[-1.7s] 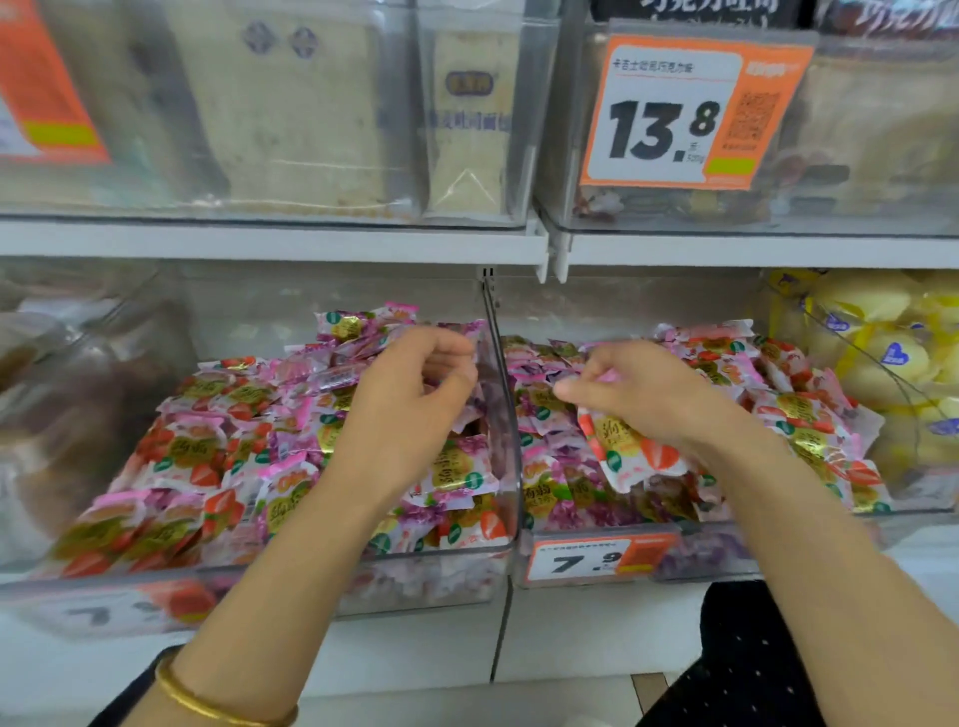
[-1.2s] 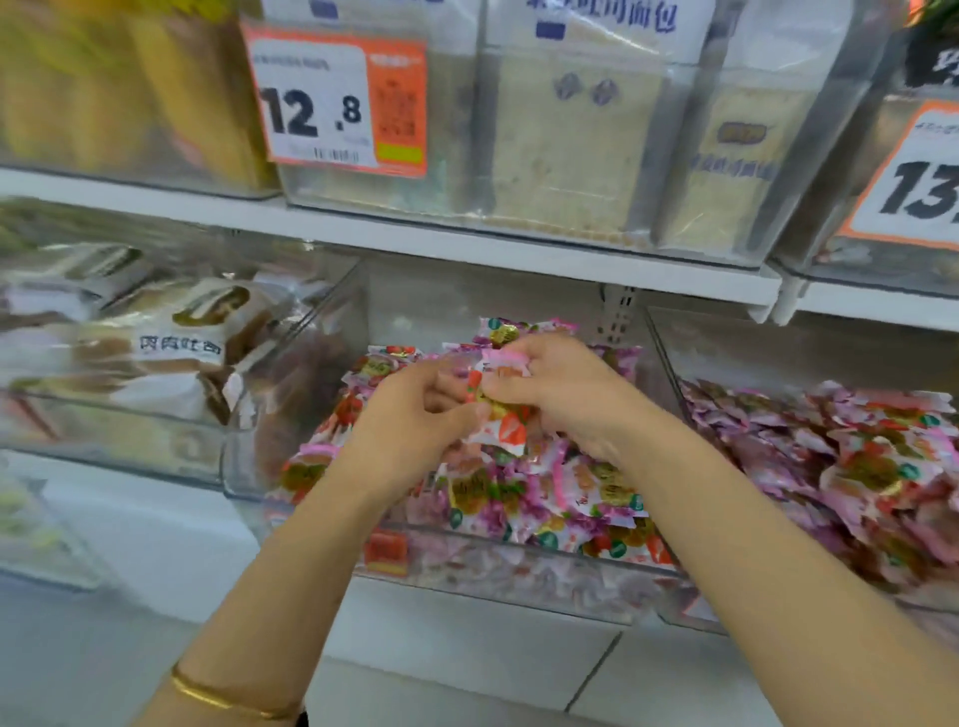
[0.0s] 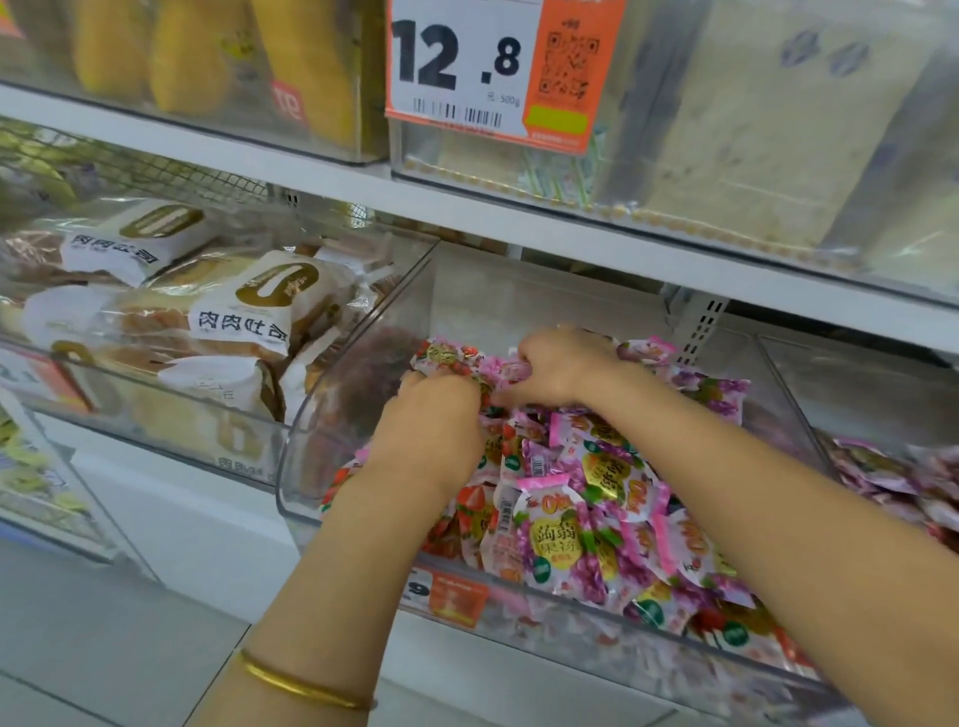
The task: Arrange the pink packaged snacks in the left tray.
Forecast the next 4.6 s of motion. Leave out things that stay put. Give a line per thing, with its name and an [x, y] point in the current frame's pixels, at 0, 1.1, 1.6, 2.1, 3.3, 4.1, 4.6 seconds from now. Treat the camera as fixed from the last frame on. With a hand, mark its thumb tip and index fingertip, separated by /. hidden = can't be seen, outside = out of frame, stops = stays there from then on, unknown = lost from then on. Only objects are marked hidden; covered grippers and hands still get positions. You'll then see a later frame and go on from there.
bunch of pink grape jelly pouches: hidden [593, 355] [512, 360] [459, 346] [459, 370] [493, 383] [490, 379]
bunch of pink grape jelly pouches: [551, 532] [551, 532] [551, 532] [551, 532] [555, 535] [581, 496] [567, 509]
left hand: [465, 409]/[459, 423] [582, 353]/[546, 312] [522, 381]/[530, 372] [485, 353]/[471, 343] [472, 383]/[442, 364] [507, 394]/[484, 374] [500, 391]/[479, 376]
right hand: [490, 395]/[531, 377] [600, 320]/[606, 320] [602, 360]/[599, 360] [622, 331]/[599, 320] [517, 526]/[513, 428] [613, 507]/[573, 459] [548, 578]/[559, 487]

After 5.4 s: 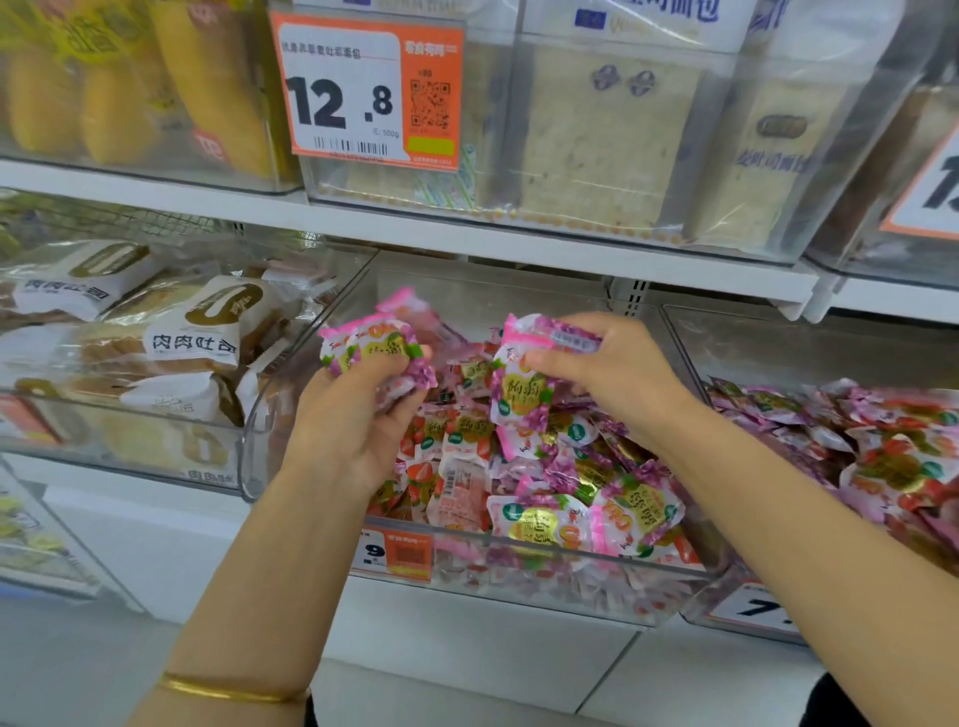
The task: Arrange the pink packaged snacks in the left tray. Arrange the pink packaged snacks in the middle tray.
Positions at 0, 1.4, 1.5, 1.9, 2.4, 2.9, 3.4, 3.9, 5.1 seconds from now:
bunch of pink grape jelly pouches: [381, 345] [721, 387] [717, 385] [724, 395] [749, 422] [753, 420] [677, 385] [435, 381] hidden
bunch of pink grape jelly pouches: [527, 382] [818, 414] [798, 426] [864, 458] [857, 513] [890, 514] [866, 547] hidden hidden
pink jelly pouch with gold label: hidden hidden hidden hidden hidden hidden hidden [640, 511] [632, 403]
pink jelly pouch with gold label: hidden hidden hidden hidden hidden hidden hidden [540, 527] [561, 527]
left hand: [408, 354]/[396, 342] [725, 383]/[739, 367] [723, 381]/[739, 367] [734, 392]/[754, 378] [764, 422]/[789, 411] [766, 411]/[791, 404] [681, 381]/[708, 367] [432, 380]/[435, 361] [575, 534]/[583, 428]
right hand: [518, 354]/[525, 333] [793, 387]/[807, 387] [769, 401]/[785, 415] [831, 427]/[842, 399] [810, 496]/[802, 460] [844, 488]/[858, 475] [792, 411]/[765, 411] [563, 373]/[533, 369] [648, 391]/[654, 355]

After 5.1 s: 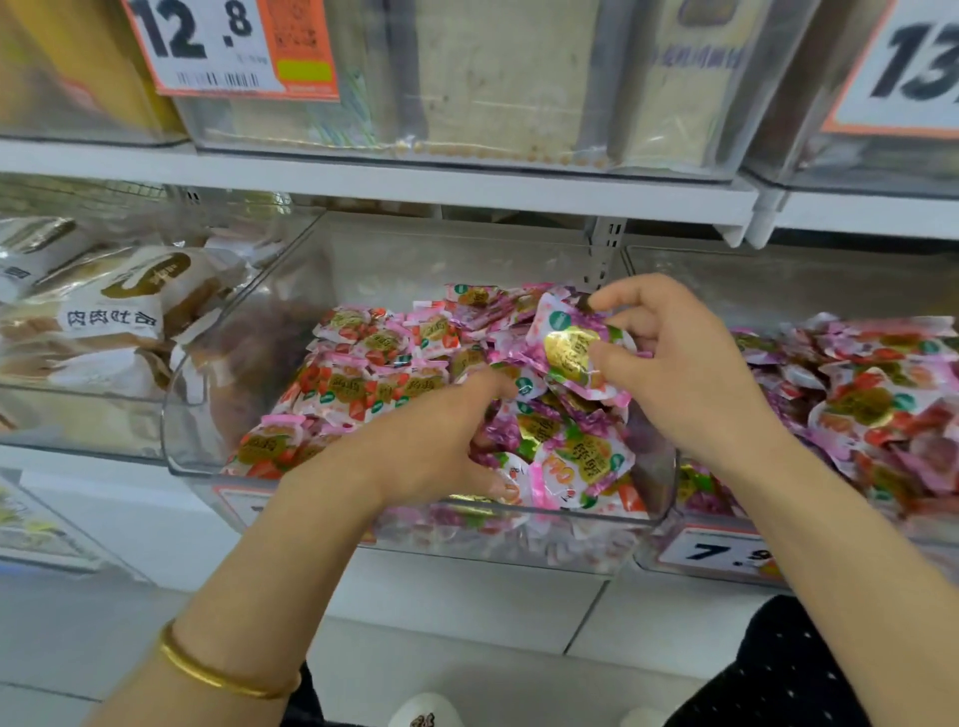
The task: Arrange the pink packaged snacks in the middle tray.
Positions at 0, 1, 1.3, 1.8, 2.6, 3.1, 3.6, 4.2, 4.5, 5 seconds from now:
pink jelly pouch with gold label: [575, 351] [640, 335] [639, 337] [603, 370] [621, 354] [653, 356] [857, 374] [710, 324] [733, 320] [782, 341]
pink jelly pouch with gold label: [502, 483] [592, 466] [602, 471] [530, 352] [581, 333] [624, 339] [867, 346] [712, 316] [724, 318] [724, 318]
pair of pink grape jelly pouches: hidden hidden hidden hidden [501, 388] [536, 406] [643, 338] [645, 325] [655, 327] [664, 338]
left hand: [515, 488]/[527, 381] [601, 458]/[564, 398] [615, 469]/[589, 414] [547, 338]/[515, 343] [544, 430]/[465, 410] [567, 432]/[540, 385] [639, 334]/[636, 281] [617, 314]/[628, 272] [624, 312]/[640, 275] [634, 321]/[655, 283]
right hand: [584, 337]/[586, 297] [644, 324]/[634, 303] [638, 325]/[629, 306] [598, 339]/[576, 328] [623, 319]/[594, 312] [645, 311]/[611, 304] [838, 329]/[832, 331] [731, 294]/[750, 282] [764, 286]/[793, 293] [771, 316]/[775, 320]

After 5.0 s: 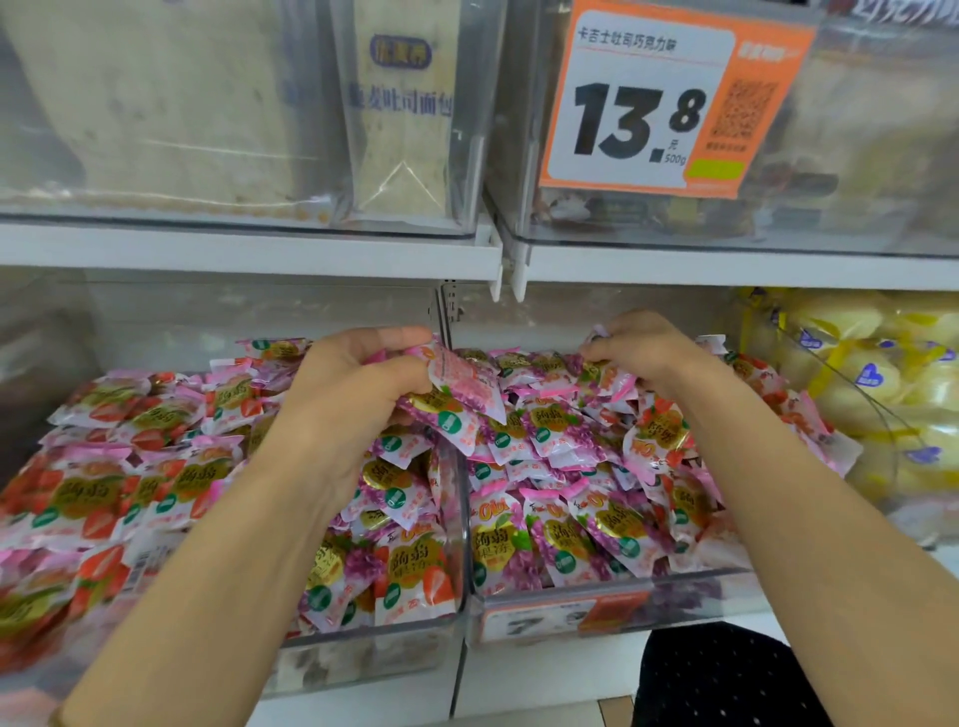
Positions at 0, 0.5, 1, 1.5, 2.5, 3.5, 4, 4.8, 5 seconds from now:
pink jelly pouch with gold label: [599, 367] [597, 350] [600, 339] hidden hidden hidden hidden hidden hidden
pair of pink grape jelly pouches: [454, 397] [483, 388] [463, 378] [414, 393] [522, 497] [502, 539] stops
handful of pink grape jelly pouches: hidden hidden hidden hidden hidden [383, 402] [376, 372] [492, 456] [501, 453]
pink jelly pouch with gold label: hidden hidden hidden hidden hidden [307, 584] [307, 584] [307, 584] [325, 575]
left hand: [429, 378]/[443, 335] [462, 352]/[460, 360] [431, 335]/[425, 349] [395, 350]/[386, 350] [416, 330]/[422, 307] [365, 467]/[402, 404] [331, 366]/[342, 336] [369, 469]/[404, 433] [349, 584]/[382, 519]
right hand: [582, 348]/[588, 351] [627, 315]/[624, 328] [608, 308]/[612, 329] [498, 336]/[519, 332] [514, 469]/[549, 457] [478, 419]/[469, 403] [497, 388]/[480, 387] [487, 425]/[472, 409] [486, 420]/[477, 390]

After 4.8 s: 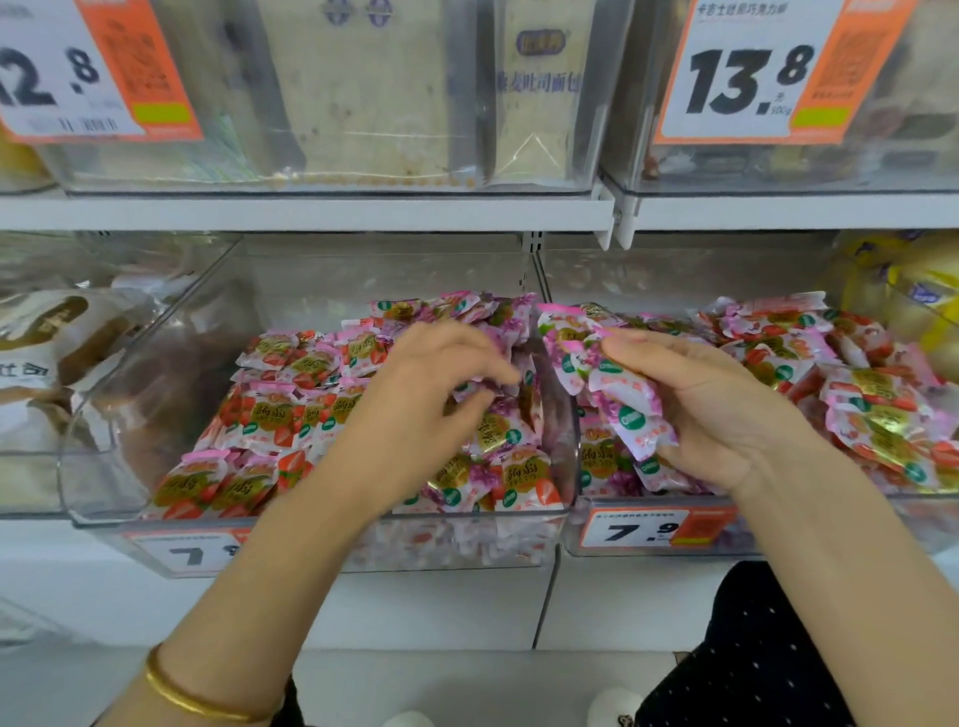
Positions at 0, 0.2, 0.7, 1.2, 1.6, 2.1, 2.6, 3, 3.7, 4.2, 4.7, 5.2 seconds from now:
handful of pink grape jelly pouches: [602, 378] [606, 382] [620, 390] [671, 366] [678, 394] [683, 396] [805, 364] [845, 360] [621, 331] [643, 357] [650, 371] [625, 380]
pink jelly pouch with gold label: [454, 477] [460, 475] [484, 395] [623, 354] [632, 399] [601, 451] stops
pink jelly pouch with gold label: hidden hidden hidden hidden hidden [516, 410] [628, 307] [710, 440] [658, 459] stops
pink jelly pouch with gold label: hidden hidden hidden hidden hidden hidden hidden [392, 408] [392, 408] [392, 408] [392, 408] [385, 389]
left hand: [498, 389]/[526, 361] [475, 487]/[497, 442] [497, 379]/[470, 374] [536, 330]/[555, 337] [533, 419]/[543, 377] [519, 415]/[536, 390] [618, 318]/[611, 319] [724, 437]/[695, 412] [561, 316]/[567, 298] [566, 316]/[576, 303] [565, 312]/[579, 301] [448, 306]/[458, 288]
right hand: [600, 349]/[584, 341] [595, 351]/[583, 330] [594, 359]/[580, 356] [646, 342]/[651, 338] [645, 369]/[658, 369] [633, 373]/[645, 375] [768, 316]/[768, 322] [807, 308]/[796, 322] [578, 339]/[595, 342] [606, 340]/[629, 353] [630, 339]/[668, 357] [623, 313]/[635, 302]

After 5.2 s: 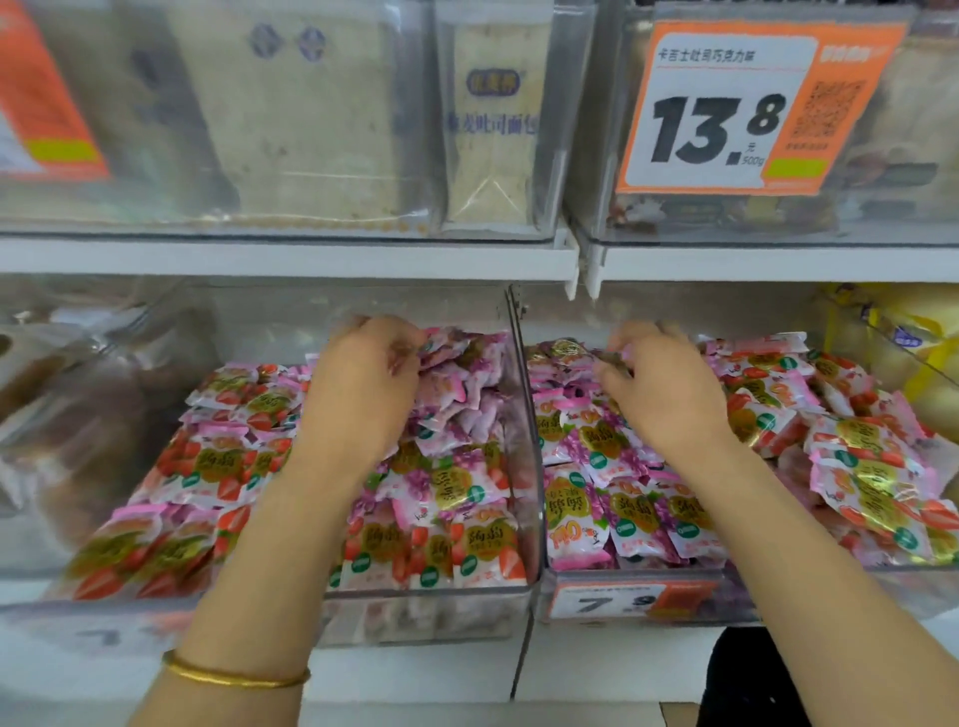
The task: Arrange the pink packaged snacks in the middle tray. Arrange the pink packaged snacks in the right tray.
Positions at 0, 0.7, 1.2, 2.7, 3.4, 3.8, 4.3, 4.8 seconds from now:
pink jelly pouch with gold label: [341, 438] [330, 409] [272, 411] hidden hidden hidden hidden hidden
bunch of red and white jelly pouches: hidden hidden hidden [745, 423] [767, 409] [788, 370] [743, 389] [698, 394]
left hand: [409, 350]/[422, 330] [328, 435]/[320, 421] [276, 412]/[268, 359] [691, 414]/[709, 381] [710, 410]/[728, 382] [772, 397]/[758, 374] [750, 372]/[729, 381] [731, 377]/[703, 373]
right hand: [598, 356]/[611, 343] [405, 474]/[381, 428] [414, 479]/[401, 421] [727, 449]/[723, 364] [758, 426]/[758, 381] [770, 362]/[819, 320] [766, 373]/[745, 359] [849, 445]/[818, 396]

